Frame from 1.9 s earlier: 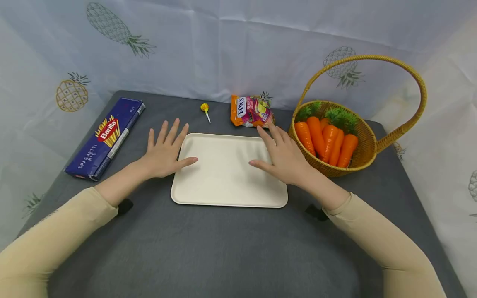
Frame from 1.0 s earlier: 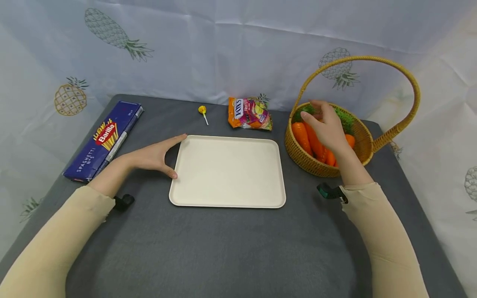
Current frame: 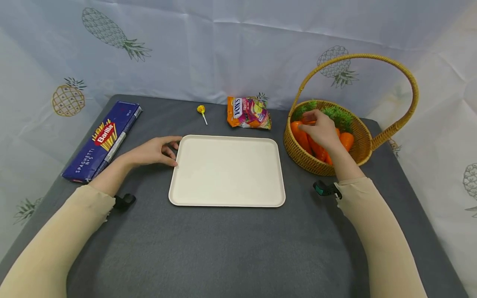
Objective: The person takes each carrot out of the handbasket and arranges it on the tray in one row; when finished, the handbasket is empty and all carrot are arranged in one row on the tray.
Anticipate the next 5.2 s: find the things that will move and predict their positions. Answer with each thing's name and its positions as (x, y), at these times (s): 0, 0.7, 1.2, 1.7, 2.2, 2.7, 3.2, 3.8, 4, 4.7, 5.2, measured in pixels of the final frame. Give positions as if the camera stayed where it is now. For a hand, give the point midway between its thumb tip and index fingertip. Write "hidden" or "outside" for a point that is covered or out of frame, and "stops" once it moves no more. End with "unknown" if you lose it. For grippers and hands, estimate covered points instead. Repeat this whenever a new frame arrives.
orange carrot with green top: (300, 136) (300, 136) (300, 136) (300, 136) (303, 137) (305, 134) (311, 129) (318, 122) (313, 126) (288, 138) (263, 152)
right hand: (303, 120) (299, 125) (300, 125) (299, 125) (299, 128) (299, 120) (308, 109) (319, 97) (314, 105) (288, 117) (262, 129)

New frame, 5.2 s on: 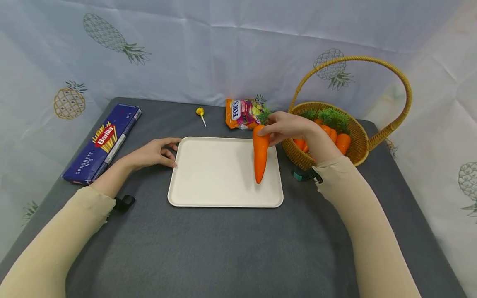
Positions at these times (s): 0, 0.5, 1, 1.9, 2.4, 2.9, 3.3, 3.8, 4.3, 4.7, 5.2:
orange carrot with green top: (260, 152) (236, 161) (219, 162) (195, 164) (189, 164) (186, 163) stops
right hand: (260, 130) (236, 141) (219, 142) (198, 145) (192, 145) (188, 144) (188, 144) (187, 143) (190, 142) (196, 135) (207, 121)

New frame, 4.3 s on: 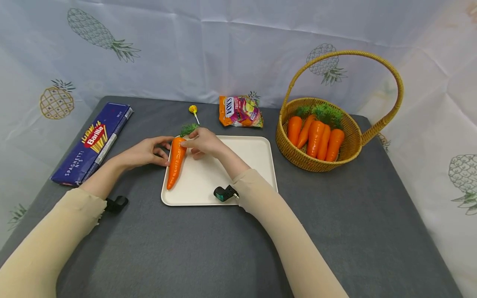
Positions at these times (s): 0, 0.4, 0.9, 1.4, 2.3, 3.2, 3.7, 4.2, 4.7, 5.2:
right hand: (183, 141) (189, 134) (199, 119) (213, 99) (264, 84) (310, 96) (304, 105) (298, 108) (295, 112) (292, 118)

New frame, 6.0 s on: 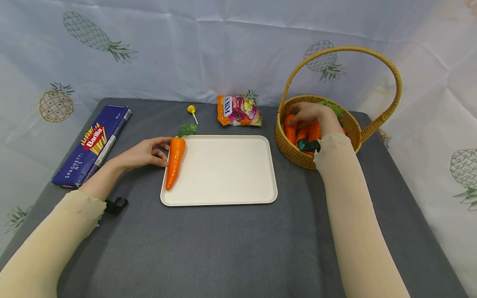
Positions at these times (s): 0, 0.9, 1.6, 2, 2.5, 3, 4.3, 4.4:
orange carrot with green top: (290, 129) (293, 124) (299, 117) (293, 123) (276, 134) (257, 151) (224, 163) (220, 163)
right hand: (288, 117) (291, 109) (299, 95) (292, 101) (272, 112) (247, 130) (213, 144) (209, 143)

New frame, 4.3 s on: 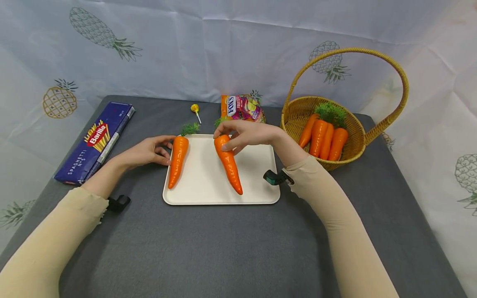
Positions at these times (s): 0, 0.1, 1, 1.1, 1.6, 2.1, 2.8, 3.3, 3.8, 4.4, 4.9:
orange carrot with green top: (228, 163) (224, 162) (201, 161) (199, 161) (194, 164) stops
right hand: (218, 143) (214, 143) (194, 141) (193, 141) (189, 145) (189, 144) (190, 144) (190, 142) (196, 136) (209, 115) (232, 96)

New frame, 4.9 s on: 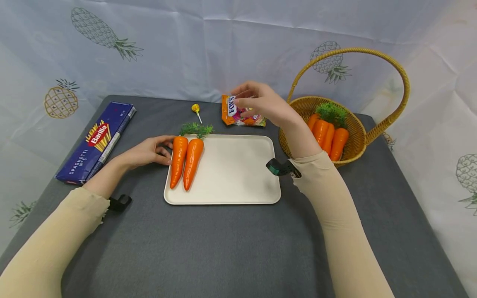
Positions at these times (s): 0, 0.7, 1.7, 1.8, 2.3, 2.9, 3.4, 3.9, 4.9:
right hand: (233, 96) (274, 88) (318, 95) (320, 96) (326, 106) (320, 117) (316, 121) (318, 120) (321, 113)

